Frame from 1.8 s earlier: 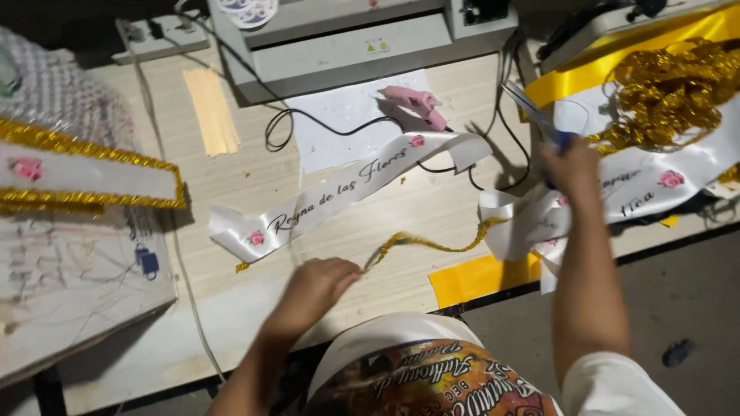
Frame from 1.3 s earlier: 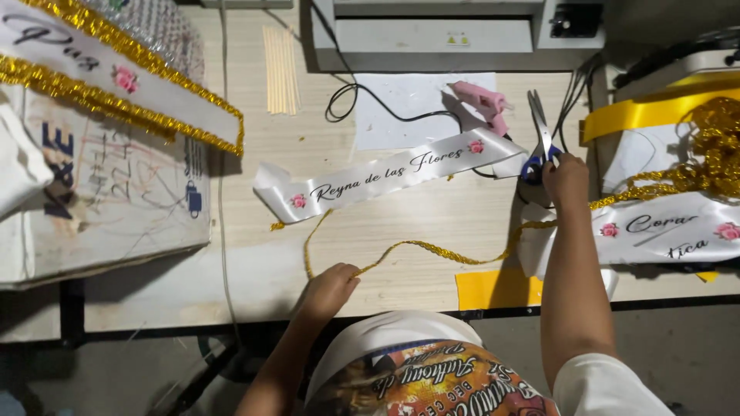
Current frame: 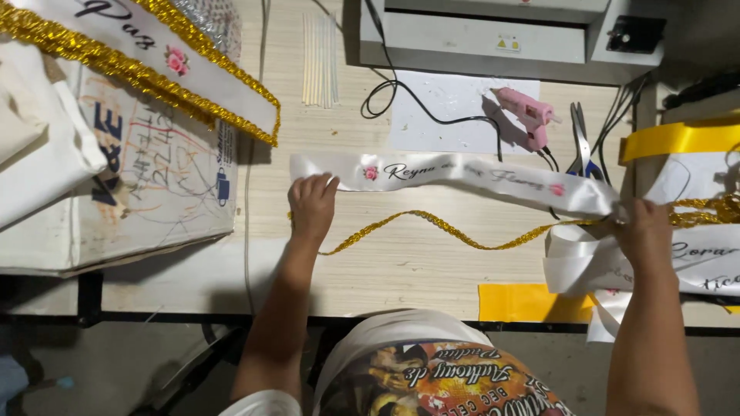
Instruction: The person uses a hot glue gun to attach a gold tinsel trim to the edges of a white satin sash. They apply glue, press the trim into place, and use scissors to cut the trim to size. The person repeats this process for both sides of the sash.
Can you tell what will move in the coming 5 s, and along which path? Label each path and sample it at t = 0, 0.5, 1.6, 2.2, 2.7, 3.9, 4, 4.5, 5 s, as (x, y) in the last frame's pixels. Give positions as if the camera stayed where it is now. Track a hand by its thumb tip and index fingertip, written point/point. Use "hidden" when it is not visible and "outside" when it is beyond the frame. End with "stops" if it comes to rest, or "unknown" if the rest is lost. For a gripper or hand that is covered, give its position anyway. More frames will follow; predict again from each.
pink hot glue gun: (526, 112) (526, 112) (526, 112) (526, 112) (504, 99) (416, 115) (378, 128) (328, 161) (298, 157)
white satin sash reading Reyna de las Flores: (454, 172) (459, 190) (458, 197) (456, 195) (456, 195) (449, 190) (447, 189) (474, 191) (474, 187)
long gold tinsel trim: (437, 222) (448, 227) (451, 224) (442, 223) (442, 220) (421, 207) stops
left hand: (331, 190)/(335, 179) (324, 193)/(329, 187) (376, 214)/(376, 198) (321, 222)/(313, 215) (310, 198)/(300, 192) (299, 173)/(294, 163) (299, 173)/(293, 163) (293, 170)/(291, 159) (290, 165)/(288, 157)
right hand: (612, 223)/(626, 207) (525, 262)/(521, 252) (541, 173)/(542, 174) (559, 129)/(559, 126) (508, 115)/(514, 107) (423, 132)/(419, 122) (388, 143)/(386, 137) (340, 173)/(339, 169) (312, 166)/(317, 164)

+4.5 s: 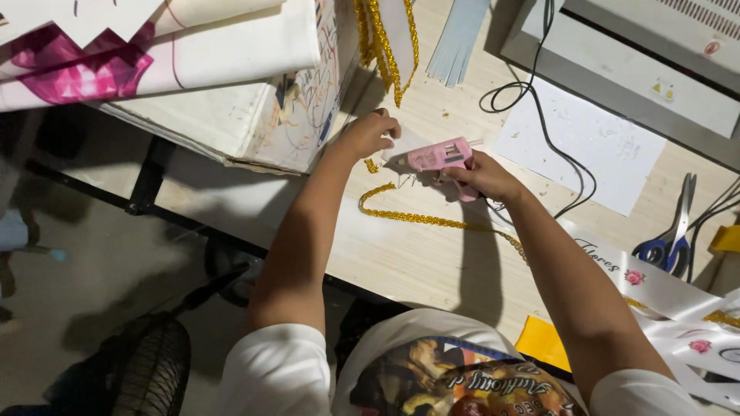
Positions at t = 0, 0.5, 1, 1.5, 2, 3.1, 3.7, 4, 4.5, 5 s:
pink hot glue gun: (444, 157) (421, 143) (417, 142) (415, 142) (420, 144) (453, 157) (468, 163) (477, 167) (489, 175) (497, 185)
white satin sash reading Reyna de las Flores: (555, 237) (557, 233) (557, 231) (558, 235) (555, 231) (561, 227) (565, 229) (572, 230) (575, 232) (578, 235)
right hand: (446, 172)/(441, 167) (425, 155)/(426, 154) (421, 155)/(425, 155) (420, 156)/(424, 154) (426, 156)/(431, 160) (456, 170)/(460, 172) (470, 176)/(471, 178) (479, 180)/(482, 183) (489, 189)/(493, 193) (496, 199)/(502, 197)

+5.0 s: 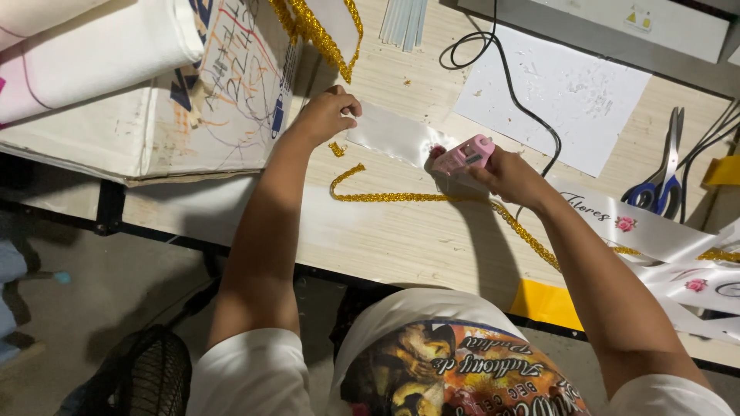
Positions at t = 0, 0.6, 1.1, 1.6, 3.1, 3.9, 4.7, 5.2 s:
pink hot glue gun: (466, 156) (611, 146) (665, 111) stops
white satin sash reading Reyna de las Flores: (561, 198) (528, 189) (545, 188) stops
long gold tinsel trim: (465, 198) (465, 198) (465, 198) (478, 200) (446, 191) (438, 178) stops
left hand: (355, 127)/(356, 117) (358, 128)/(357, 114) (352, 134)/(343, 123) (353, 169)/(344, 164) (362, 154)/(365, 151) (359, 139)/(355, 135) (355, 142)/(348, 137) (390, 176)/(388, 155)
right hand: (472, 170)/(479, 167) (591, 163)/(590, 157) (641, 138)/(662, 121) (434, 204)/(429, 200) (455, 187)/(452, 191) (451, 176)/(455, 178) stops

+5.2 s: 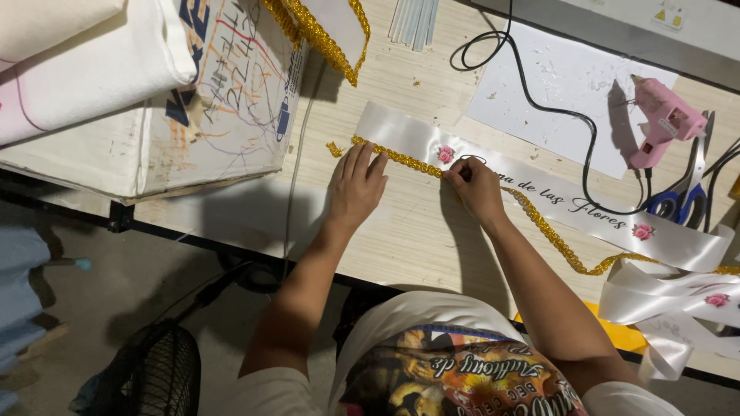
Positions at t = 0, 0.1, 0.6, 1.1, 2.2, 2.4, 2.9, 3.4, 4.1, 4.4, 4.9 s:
long gold tinsel trim: (442, 174) (442, 175) (443, 175) (445, 183) (438, 171) (437, 171) (441, 172) (439, 173) (438, 175) (460, 188) (458, 186)
left hand: (384, 174)/(383, 154) (387, 178)/(383, 154) (389, 177)/(383, 152) (390, 174)/(386, 151) (389, 174)/(386, 150) (388, 172)/(385, 150) (383, 167)/(379, 148) (351, 144)/(351, 135) (385, 170)/(387, 156) stops
right hand: (446, 173)/(453, 177) (447, 173)/(453, 177) (448, 175)/(455, 178) (452, 186)/(459, 187) (459, 184)/(440, 167) (453, 188)/(433, 167) (455, 194)/(445, 175) (451, 195)/(440, 174) (443, 189)/(437, 168) (417, 195)/(411, 169) (441, 207)/(432, 185)

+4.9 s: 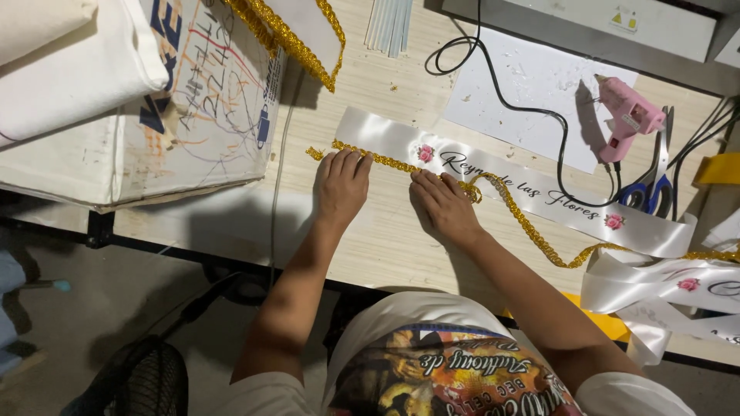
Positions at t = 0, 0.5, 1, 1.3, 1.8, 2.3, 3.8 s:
white satin sash reading Reyna de las Flores: (515, 185) (515, 185) (515, 185) (515, 185) (509, 185) (504, 182) (496, 172)
long gold tinsel trim: (439, 180) (428, 173) (420, 169) (424, 172) (418, 170) (428, 177) (425, 167)
left hand: (365, 166)/(368, 154) (329, 146)/(326, 147) (344, 167)/(338, 159) (352, 168)/(349, 159) (343, 160)/(341, 149) (329, 135)/(321, 125) (342, 131)/(338, 127)
right hand: (425, 202)/(414, 181) (428, 198)/(415, 177) (418, 189)/(409, 170) (405, 187)/(396, 165) (411, 194)/(398, 171) (445, 191)/(440, 173) (427, 181)/(438, 159)

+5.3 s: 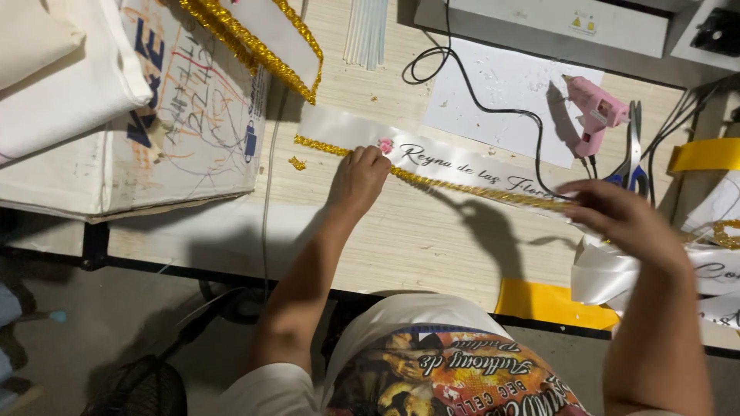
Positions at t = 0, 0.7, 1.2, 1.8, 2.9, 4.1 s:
pink hot glue gun: (594, 109) (594, 109) (594, 109) (594, 109) (651, 84) (419, 149)
white satin sash reading Reyna de las Flores: (471, 170) (478, 174) (478, 174) (478, 174) (478, 174) (486, 178)
long gold tinsel trim: (439, 185) (448, 219) (429, 218) (415, 260) (435, 277) (426, 279)
left hand: (387, 169)/(387, 165) (376, 199)/(381, 195) (320, 178)/(317, 178) (392, 171)/(388, 164) (387, 167)/(381, 156) (375, 158)/(371, 155)
right hand: (566, 214)/(555, 192) (347, 212)/(345, 204) (526, 243)/(520, 232) (437, 223)/(440, 199) (630, 110)/(654, 97) (425, 160)/(431, 155)

